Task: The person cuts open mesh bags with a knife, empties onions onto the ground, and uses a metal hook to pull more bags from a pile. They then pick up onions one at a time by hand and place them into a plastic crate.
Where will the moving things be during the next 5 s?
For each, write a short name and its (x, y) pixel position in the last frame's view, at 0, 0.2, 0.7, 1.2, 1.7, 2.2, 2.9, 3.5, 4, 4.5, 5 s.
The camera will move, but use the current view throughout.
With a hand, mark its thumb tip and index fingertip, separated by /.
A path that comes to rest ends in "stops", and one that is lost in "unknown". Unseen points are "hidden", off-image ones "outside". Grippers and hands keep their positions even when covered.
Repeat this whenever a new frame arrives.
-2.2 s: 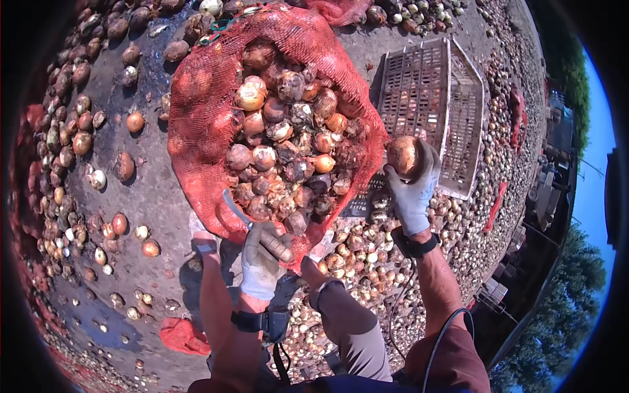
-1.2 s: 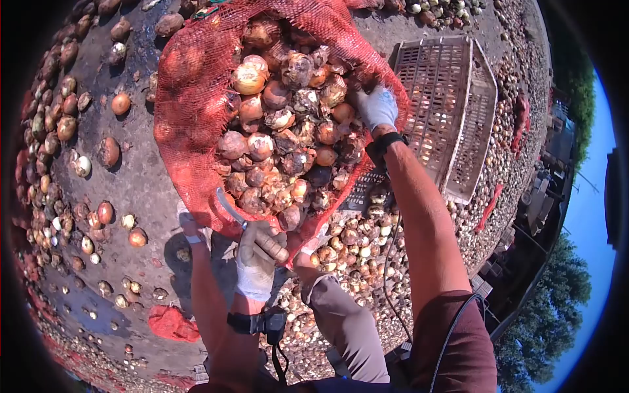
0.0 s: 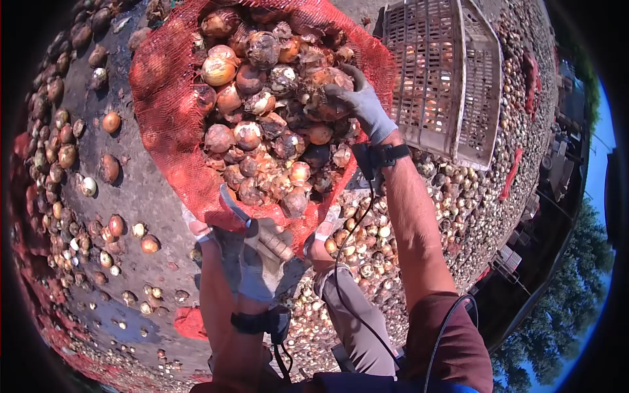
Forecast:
curved knife with wooden handle: (255, 229) (256, 227) (261, 226) (275, 234) (258, 222) (238, 227) (229, 231) (217, 237) (220, 236) (218, 240) (206, 239)
large rotten onion with loose skin: (327, 93) (324, 96) (341, 101) (522, 178) hidden hidden hidden hidden hidden hidden hidden
dark reddish onion: (202, 97) (202, 97) (202, 97) (202, 97) (202, 97) (278, 94) (445, 124) hidden hidden hidden hidden
dirty brown onion: hidden hidden hidden hidden hidden hidden (182, 147) (191, 139) (391, 123) hidden hidden
left hand: (252, 228)/(267, 228) (251, 223)/(267, 224) (258, 225)/(275, 224) (277, 232)/(289, 232) (254, 229)/(277, 224) (234, 226)/(253, 223) (226, 229)/(248, 233) (215, 235)/(233, 232) (214, 234)/(236, 231) (212, 238)/(232, 234) (200, 235)/(221, 233)
right hand: (328, 90)/(337, 72) (340, 95)/(338, 78) (368, 100)/(352, 88) (527, 200)/(537, 189) (343, 149)/(347, 110) (183, 129)/(163, 119) (413, 129)/(472, 114) (189, 162)/(180, 153) (399, 124)/(441, 101) (215, 59)/(224, 37) (233, 144)/(207, 108)

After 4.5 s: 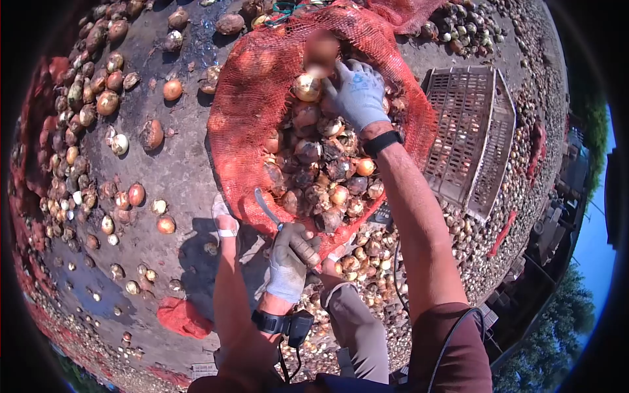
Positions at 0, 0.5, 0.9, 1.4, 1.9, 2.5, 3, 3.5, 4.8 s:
curved knife with wooden handle: (286, 232) (279, 228) (286, 227) (292, 224) (289, 222) (303, 220) (307, 221) (295, 223) (303, 229)
pale yellow onion: (308, 87) (308, 87) (302, 132) (501, 158) hidden hidden hidden hidden hidden
reddish brown onion: hidden hidden hidden hidden hidden (334, 135) (500, 147) hidden hidden
left hand: (283, 229)/(299, 230) (276, 223)/(295, 226) (284, 224)/(300, 226) (287, 220)/(309, 225) (287, 216)/(306, 222) (301, 216)/(315, 220) (307, 217)/(322, 225) (293, 221)/(312, 225) (302, 227)/(317, 227)
right hand: (326, 81)/(337, 66) (318, 156)/(310, 119) (305, 158)/(298, 129) (466, 150)/(491, 139) (317, 71)/(346, 50) (319, 149)/(344, 118) (425, 145)/(441, 129) (323, 83)/(334, 82) (339, 138)/(351, 103)

